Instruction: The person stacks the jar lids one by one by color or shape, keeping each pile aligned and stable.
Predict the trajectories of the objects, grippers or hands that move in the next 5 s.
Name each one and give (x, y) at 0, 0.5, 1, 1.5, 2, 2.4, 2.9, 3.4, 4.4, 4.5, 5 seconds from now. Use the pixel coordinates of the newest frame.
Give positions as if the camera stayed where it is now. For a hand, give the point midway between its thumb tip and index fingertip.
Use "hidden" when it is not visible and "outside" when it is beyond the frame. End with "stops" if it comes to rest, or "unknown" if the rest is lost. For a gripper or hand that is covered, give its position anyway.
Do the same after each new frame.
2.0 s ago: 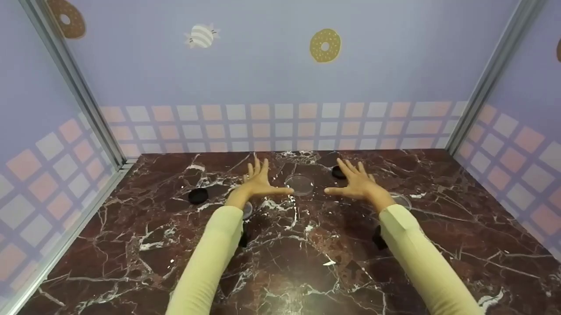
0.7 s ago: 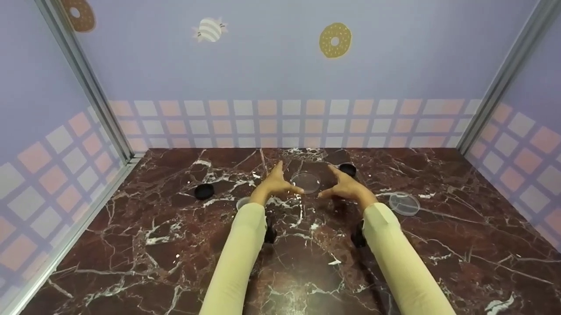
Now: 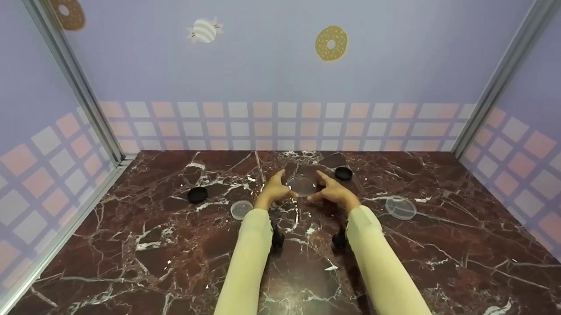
large clear lid: (302, 186) (302, 186) (302, 189) (303, 191) (305, 207) (310, 223) (313, 235) stops
left hand: (287, 179) (289, 183) (293, 186) (291, 187) (291, 204) (298, 222) (301, 233) (302, 236) (302, 231) (303, 228) (339, 210)
right hand: (310, 180) (310, 182) (309, 184) (311, 186) (314, 204) (321, 219) (324, 231) (325, 234) (328, 229) (329, 226) (352, 195)

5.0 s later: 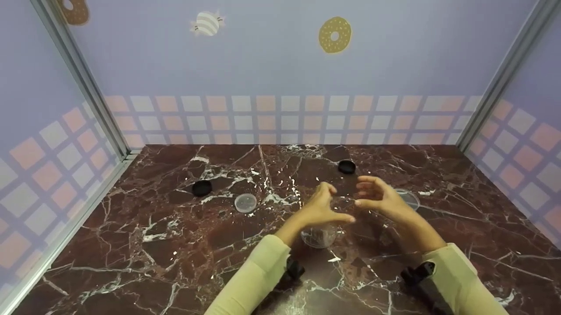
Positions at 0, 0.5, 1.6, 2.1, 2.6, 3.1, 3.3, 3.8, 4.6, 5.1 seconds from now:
medium translucent lid: (408, 199) (408, 199) (402, 201) (403, 202) (400, 200) (391, 190) (381, 185) (365, 179) (329, 194) (323, 198)
left hand: (342, 202) (380, 193) (394, 203) (392, 202) (392, 201) (381, 190) (373, 184) (352, 179) (316, 196) (310, 199)
right hand: (355, 187) (402, 179) (413, 197) (410, 200) (409, 198) (398, 188) (390, 183) (372, 176) (336, 190) (329, 193)

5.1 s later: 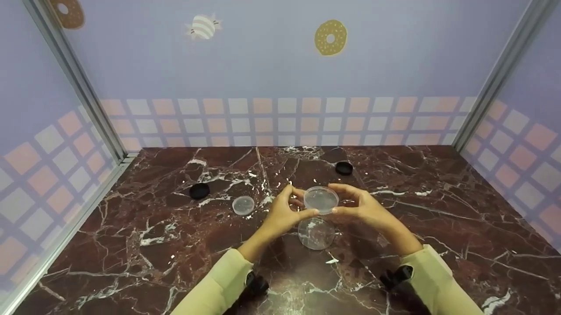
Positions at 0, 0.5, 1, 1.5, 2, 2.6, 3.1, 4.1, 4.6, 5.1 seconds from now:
medium translucent lid: (321, 199) (317, 215) (315, 227) (316, 230) (313, 226) stops
left hand: (308, 201) (310, 209) (309, 223) (308, 228) (305, 221) (303, 217) (260, 191) (237, 201) (237, 202) (235, 198)
right hand: (327, 195) (324, 210) (320, 221) (321, 224) (319, 219) (319, 214) (296, 185) (247, 199) (247, 202) (243, 199)

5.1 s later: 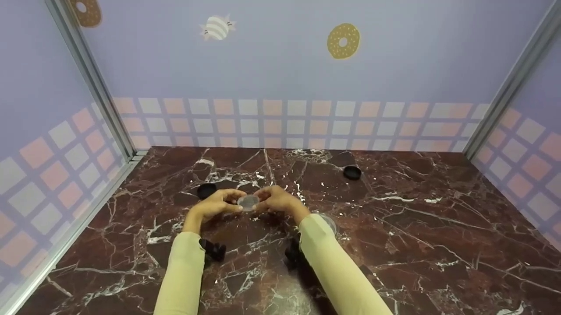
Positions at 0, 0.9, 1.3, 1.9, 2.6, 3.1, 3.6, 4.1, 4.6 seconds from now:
small translucent lid: (248, 202) (282, 168) (300, 163) (320, 184) (319, 211) (319, 223) (321, 227) stops
left hand: (242, 199) (276, 167) (292, 162) (312, 183) (313, 208) (313, 219) (313, 224) stops
right hand: (250, 200) (285, 164) (304, 160) (323, 182) (323, 207) (323, 218) (325, 221) stops

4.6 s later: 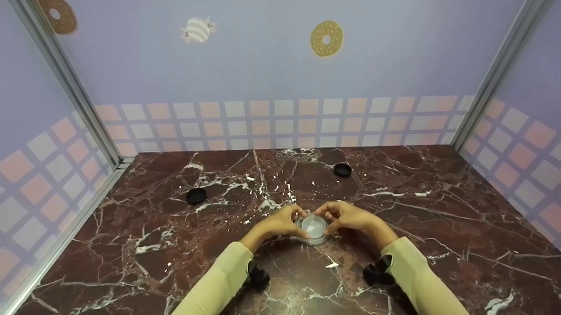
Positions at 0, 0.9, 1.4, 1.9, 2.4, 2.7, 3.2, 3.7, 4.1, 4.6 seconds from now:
left hand: (304, 224) (305, 219) (313, 182) (326, 159) (331, 161) (331, 166) (337, 172) unknown
right hand: (318, 220) (315, 215) (330, 185) (349, 166) (352, 167) (350, 169) (347, 172) (348, 173) (346, 174) (351, 164)

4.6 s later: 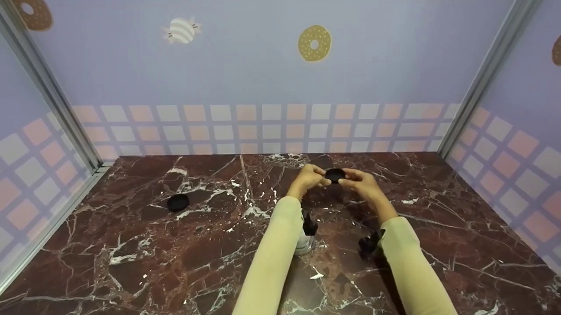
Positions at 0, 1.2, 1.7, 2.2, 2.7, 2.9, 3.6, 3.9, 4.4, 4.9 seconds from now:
black lid: (335, 175) (299, 172) (275, 183) (254, 200) (252, 218) (254, 224) (254, 235) stops
left hand: (325, 176) (288, 173) (265, 184) (243, 201) (242, 218) (243, 225) (244, 233) (243, 238) stops
right hand: (338, 171) (304, 171) (280, 182) (260, 199) (258, 217) (259, 223) (260, 233) stops

